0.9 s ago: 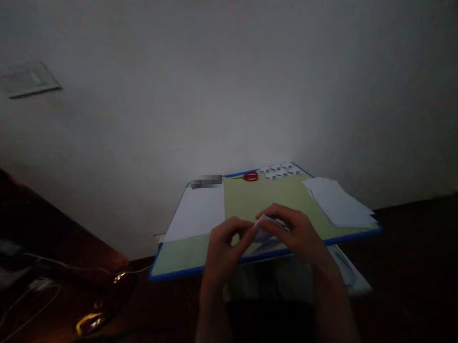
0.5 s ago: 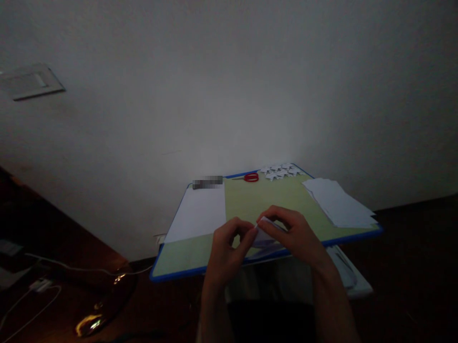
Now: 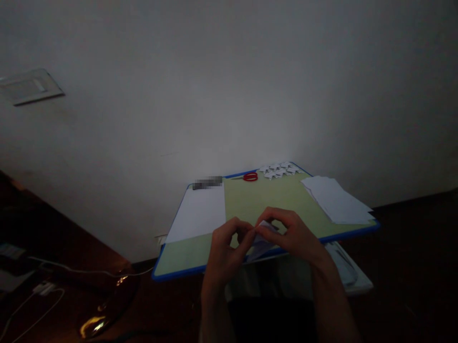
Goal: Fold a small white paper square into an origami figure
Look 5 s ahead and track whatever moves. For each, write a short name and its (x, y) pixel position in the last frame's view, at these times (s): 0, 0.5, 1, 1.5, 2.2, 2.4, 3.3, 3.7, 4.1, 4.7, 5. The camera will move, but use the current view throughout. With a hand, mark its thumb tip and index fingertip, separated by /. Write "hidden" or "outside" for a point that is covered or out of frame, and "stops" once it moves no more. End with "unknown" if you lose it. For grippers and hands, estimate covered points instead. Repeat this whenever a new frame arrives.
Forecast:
folded white origami paper: (262, 239) (264, 236) (263, 236) (258, 235) (254, 239) (253, 239) (250, 235) (256, 215) (257, 223) (252, 229) (249, 226)
left hand: (257, 232)/(254, 237) (252, 230)/(251, 238) (254, 232)/(250, 240) (251, 227)/(249, 233) (244, 226)/(243, 231) (242, 227)/(241, 231) (246, 220)/(241, 218) (229, 227)/(244, 211) (248, 222)/(244, 224) (243, 217)/(240, 221) (237, 212)/(241, 223)
right hand: (256, 228)/(258, 231) (262, 220)/(261, 227) (261, 218)/(260, 225) (261, 223)/(261, 228) (262, 230)/(265, 236) (265, 231)/(263, 234) (260, 239)/(257, 224) (270, 216)/(275, 215) (262, 226)/(256, 213) (253, 224)/(249, 223) (249, 219)/(250, 223)

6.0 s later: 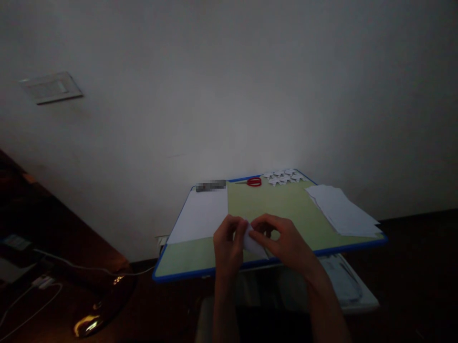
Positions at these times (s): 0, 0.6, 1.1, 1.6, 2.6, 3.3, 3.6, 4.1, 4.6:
folded white origami paper: (252, 240) (255, 239) (262, 230) (259, 244) (254, 235) (260, 234) (256, 239) (257, 244) (257, 236)
left hand: (247, 221)/(245, 227) (253, 231)/(249, 240) (255, 232)/(257, 236) (253, 245)/(253, 248) (251, 235)/(250, 241) (258, 239)/(259, 238) (259, 241)/(260, 239) (259, 246)/(249, 248) (249, 237)/(254, 238)
right hand: (249, 232)/(251, 233) (255, 234)/(256, 234) (259, 235)/(257, 234) (269, 244)/(270, 244) (260, 239)/(257, 234) (263, 236)/(262, 233) (265, 239)/(264, 239) (267, 247)/(267, 248) (266, 236)/(269, 236)

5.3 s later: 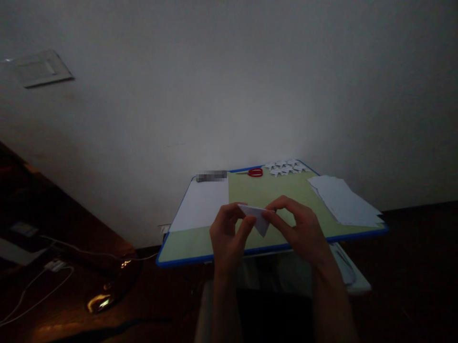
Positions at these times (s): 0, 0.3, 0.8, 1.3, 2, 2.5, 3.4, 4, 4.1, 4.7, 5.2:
folded white origami paper: (258, 217) (255, 224) (258, 226) (259, 224) (253, 212) (253, 214) (250, 214) (245, 215) (245, 216) (241, 209) (251, 211)
left hand: (252, 214)/(246, 211) (250, 215)/(245, 221) (251, 216)/(248, 218) (255, 216)/(253, 214) (249, 213)/(250, 213) (254, 218)/(252, 199) (253, 219)/(237, 206) (258, 218)/(249, 209) (257, 218)/(248, 209) (254, 210)/(237, 206) (257, 215)/(249, 201)
right hand: (264, 212)/(267, 217) (258, 217)/(261, 221) (258, 220)/(263, 224) (260, 213)/(262, 219) (261, 203)/(261, 202) (255, 209)/(253, 202) (257, 215)/(255, 204) (257, 211)/(249, 199) (257, 210)/(251, 201) (254, 213)/(257, 213) (259, 204)/(252, 200)

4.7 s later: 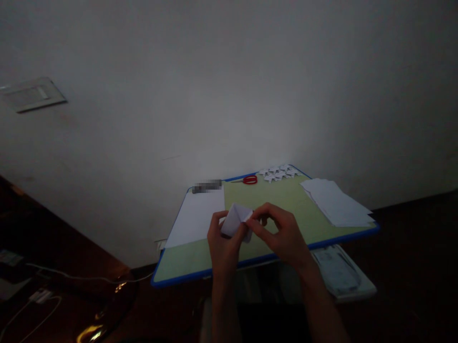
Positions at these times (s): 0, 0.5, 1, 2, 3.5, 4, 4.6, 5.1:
folded white origami paper: (237, 220) (247, 221) (250, 225) (253, 228) (250, 229) (254, 229) (255, 226) (254, 225)
left hand: (249, 220)/(233, 217) (253, 225)/(244, 211) (250, 222)/(246, 217) (250, 217)/(248, 219) (251, 222)/(250, 223) (249, 230)/(246, 225) (248, 229)/(249, 229) (248, 227)/(246, 226)
right hand: (250, 223)/(253, 223) (254, 214)/(247, 210) (251, 216)/(250, 207) (253, 218)/(250, 215) (256, 216)/(253, 219) stops

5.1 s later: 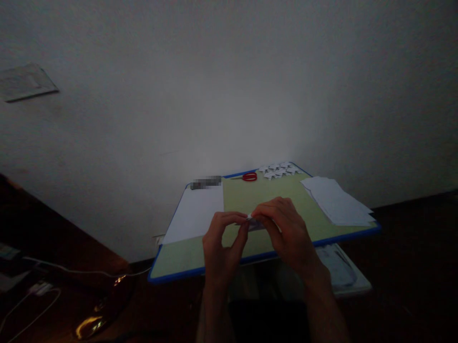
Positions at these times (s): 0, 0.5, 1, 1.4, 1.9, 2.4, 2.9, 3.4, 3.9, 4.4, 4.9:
folded white origami paper: (253, 223) (254, 223) (256, 228) (259, 231) (256, 230) (253, 227) (252, 230) (250, 228) (247, 229) (249, 232) (250, 234)
left hand: (246, 224)/(245, 224) (248, 222)/(249, 223) (254, 227)/(252, 228) (254, 229)/(255, 228) (249, 226)/(249, 230) (257, 227)/(257, 228) (247, 225)/(248, 223) (254, 228)/(251, 225) (252, 226)/(246, 225) (255, 228)/(250, 227) (245, 222)/(246, 229)
right hand: (258, 216)/(252, 220) (259, 216)/(253, 220) (262, 214)/(258, 220) (264, 213)/(260, 219) (261, 213)/(257, 217) (257, 213)/(255, 214) (255, 214)/(252, 215) (254, 212)/(252, 215) (249, 216)/(245, 209) (250, 216)/(248, 218) (249, 215)/(246, 216)

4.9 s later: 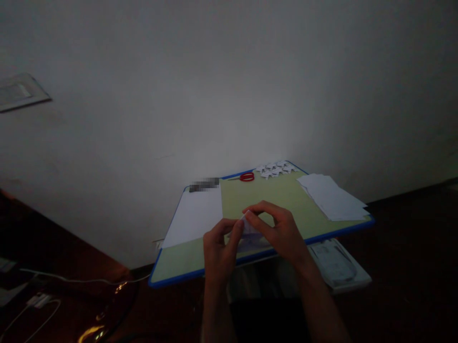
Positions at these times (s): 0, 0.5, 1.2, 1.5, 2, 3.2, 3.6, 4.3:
folded white origami paper: (248, 233) (246, 229) (241, 223) (244, 224) (244, 235) (254, 239) (255, 241) (257, 235)
left hand: (243, 222)/(245, 229) (250, 225)/(246, 223) (235, 218)/(232, 218) (236, 217)/(231, 214) (243, 224)/(240, 220) (246, 223)/(245, 225) (247, 223)/(248, 226) (247, 228)/(246, 228)
right hand: (247, 215)/(244, 216) (247, 214)/(245, 216) (265, 220)/(254, 207) (262, 227)/(252, 215) (259, 244)/(249, 230) (249, 225)/(245, 221) (249, 229)/(243, 223) (252, 230)/(246, 220)

